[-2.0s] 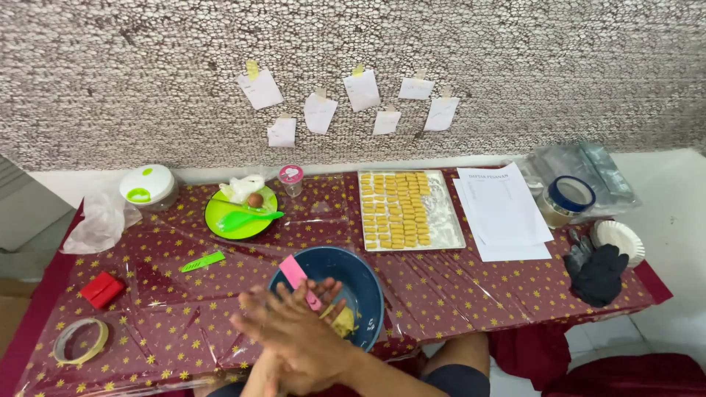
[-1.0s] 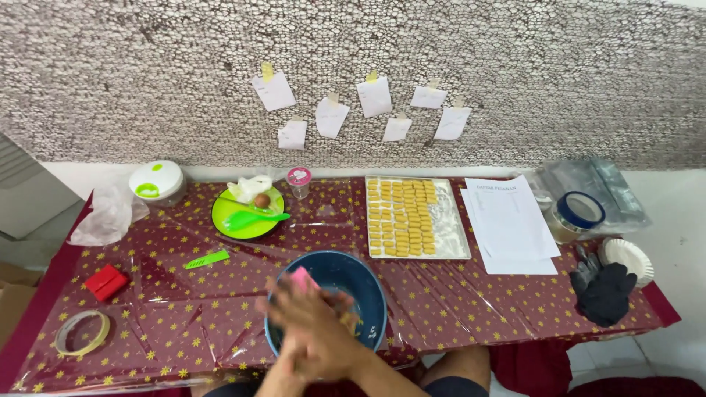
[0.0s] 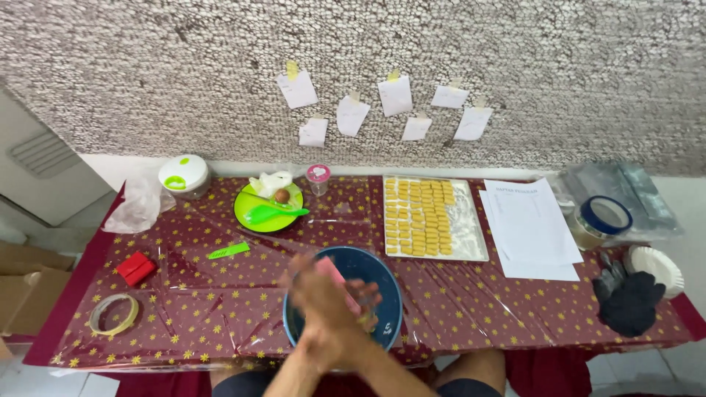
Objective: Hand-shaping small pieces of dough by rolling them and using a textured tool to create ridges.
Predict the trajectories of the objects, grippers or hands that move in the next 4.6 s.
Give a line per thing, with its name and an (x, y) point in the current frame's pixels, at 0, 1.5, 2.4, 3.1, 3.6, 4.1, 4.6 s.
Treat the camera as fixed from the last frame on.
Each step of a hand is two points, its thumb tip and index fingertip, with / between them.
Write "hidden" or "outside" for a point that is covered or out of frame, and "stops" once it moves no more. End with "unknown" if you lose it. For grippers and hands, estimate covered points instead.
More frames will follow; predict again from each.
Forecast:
pink ridged shaping tool: (331, 275) (335, 282) (304, 269) (339, 281) (344, 280) (349, 283) (351, 290)
small yellow dough piece: hidden hidden (323, 300) (341, 296) stops
left hand: (331, 299)/(352, 280) (318, 293)/(356, 290) (316, 275)/(332, 273) (331, 302)/(342, 304) (336, 293)/(347, 305) (338, 296)/(344, 311) (342, 300)/(346, 312)
right hand: (296, 351)/(274, 286) (305, 329)/(281, 279) (325, 306)/(324, 289) (343, 301)/(335, 289) (343, 301)/(337, 289) (341, 303)/(341, 288) (345, 299)/(344, 285)

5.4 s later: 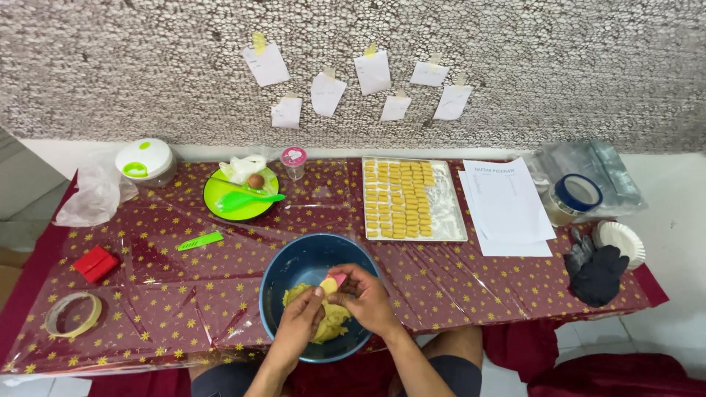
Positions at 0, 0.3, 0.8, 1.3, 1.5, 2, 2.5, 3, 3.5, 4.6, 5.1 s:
left hand: (321, 288)/(323, 307) (325, 292)/(325, 308) (331, 297)/(339, 305) (330, 293)/(335, 308) (325, 294)/(321, 311) (327, 294)/(331, 310) (326, 289)/(319, 311) (330, 293)/(336, 304) (326, 293)/(324, 312) (332, 296)/(336, 307) (321, 296)/(330, 299)
right hand: (326, 298)/(327, 276) (329, 294)/(329, 277) (330, 286)/(332, 279) (335, 286)/(327, 275) (332, 289)/(319, 288) (330, 287)/(324, 269) (331, 284)/(324, 264) (326, 287)/(324, 271) (331, 281)/(324, 277) (329, 285)/(323, 276) (329, 291)/(325, 258)

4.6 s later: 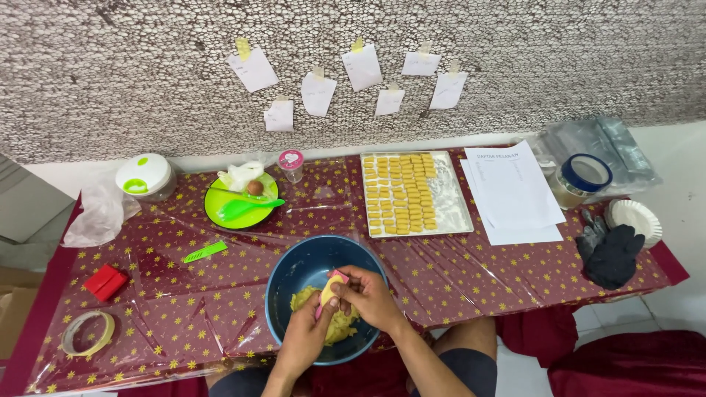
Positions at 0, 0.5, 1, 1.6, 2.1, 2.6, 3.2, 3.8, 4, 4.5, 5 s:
small yellow dough piece: (330, 290) (328, 284) (331, 283) (329, 286) (331, 285) (340, 280) (336, 287) stops
left hand: (335, 299)/(341, 309) (325, 298)/(335, 301) (320, 288)/(333, 310) (331, 295)/(334, 313) stops
right hand: (331, 288)/(325, 279) (332, 294)/(326, 261) (326, 299)/(325, 268) (330, 289)/(326, 267) (332, 288)/(327, 278) (332, 285)/(330, 288) (336, 279)/(336, 286) (335, 282)/(326, 275) (336, 283)/(329, 278) (336, 280)/(332, 284) (336, 278)/(337, 285)

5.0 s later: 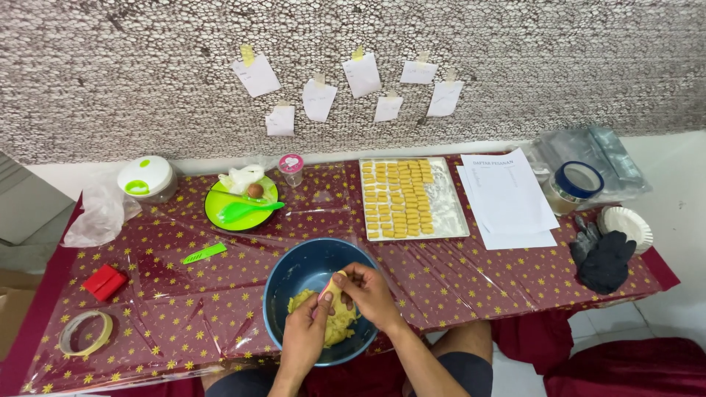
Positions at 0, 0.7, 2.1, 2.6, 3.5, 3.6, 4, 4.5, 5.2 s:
pink ridged shaping tool: (329, 283) (329, 285) (321, 298) (325, 282) (323, 296) (323, 297) (322, 298) (323, 299) (327, 301)
left hand: (328, 295)/(333, 316) (329, 295)/(333, 318) (312, 289)/(325, 312) (309, 289)/(336, 310) (314, 291)/(317, 313) (313, 291)/(317, 312) (313, 292)/(318, 312) (314, 293)/(320, 311) (318, 296)/(323, 289)
right hand: (334, 278)/(336, 286) (336, 277)/(338, 288) (326, 286)/(323, 264) (318, 308)/(320, 271) (318, 302)/(324, 269) (319, 301)/(324, 269) (322, 299)/(327, 270) (325, 297)/(329, 268) (327, 293)/(333, 265)

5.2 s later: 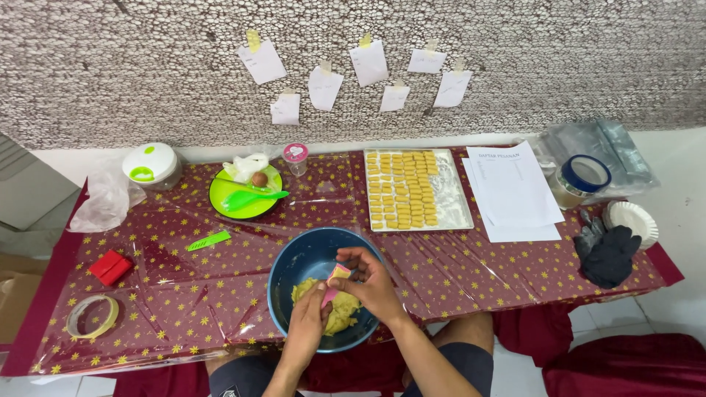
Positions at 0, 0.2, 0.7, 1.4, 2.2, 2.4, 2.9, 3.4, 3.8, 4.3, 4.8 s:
small yellow dough piece: (339, 275) (337, 274) (339, 272) (342, 280) (345, 275) (335, 268) (336, 265) (343, 264) (364, 263) (434, 184) (433, 171)
left hand: (322, 286)/(327, 278) (326, 283)/(337, 290) (327, 281)/(338, 288) (326, 286)/(339, 285) (327, 284)/(333, 295) (324, 282)/(337, 289) (325, 282)/(337, 292) (330, 283)/(333, 303) stops
right hand: (331, 282)/(337, 255) (332, 280)/(338, 255) (334, 279)/(338, 253) (338, 273)/(343, 250) (343, 269)/(345, 263) (337, 272)/(339, 265) (338, 269)/(336, 260) (340, 273)/(338, 261) (367, 265)/(357, 264) (431, 185)/(429, 185) (438, 180)/(434, 176)

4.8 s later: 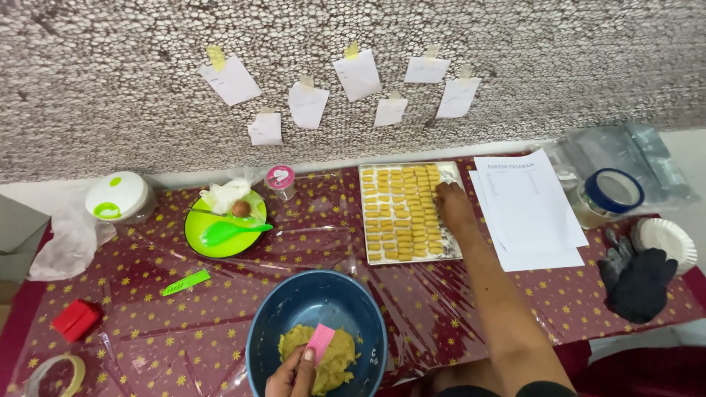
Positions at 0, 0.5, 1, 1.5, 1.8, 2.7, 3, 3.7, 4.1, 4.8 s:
pink ridged shaping tool: (320, 341) (313, 332) (298, 335) (293, 330) (296, 334) (306, 326) (314, 328) (315, 331) (309, 330) (263, 323)
small yellow dough piece: (437, 190) (439, 198) (441, 209) stops
small yellow dough piece: hidden hidden hidden hidden hidden hidden hidden (322, 374) (321, 342) (299, 388)
left hand: (311, 349)/(320, 357) (303, 343)/(311, 362) (289, 348)/(298, 371) (286, 343)/(299, 358) (289, 345)/(297, 370) (297, 339)/(309, 352) (307, 341)/(310, 348) (308, 341)/(312, 349) (302, 344)/(316, 339) (274, 327)/(287, 312)
right hand: (443, 198)/(438, 193) (415, 220)/(414, 208) (340, 355)/(328, 346) (316, 375)/(314, 359) (321, 369)/(314, 365) (334, 376)/(322, 372) (330, 387)/(325, 373) (320, 386)/(316, 378) (320, 348)/(315, 331) (293, 391)/(294, 383)

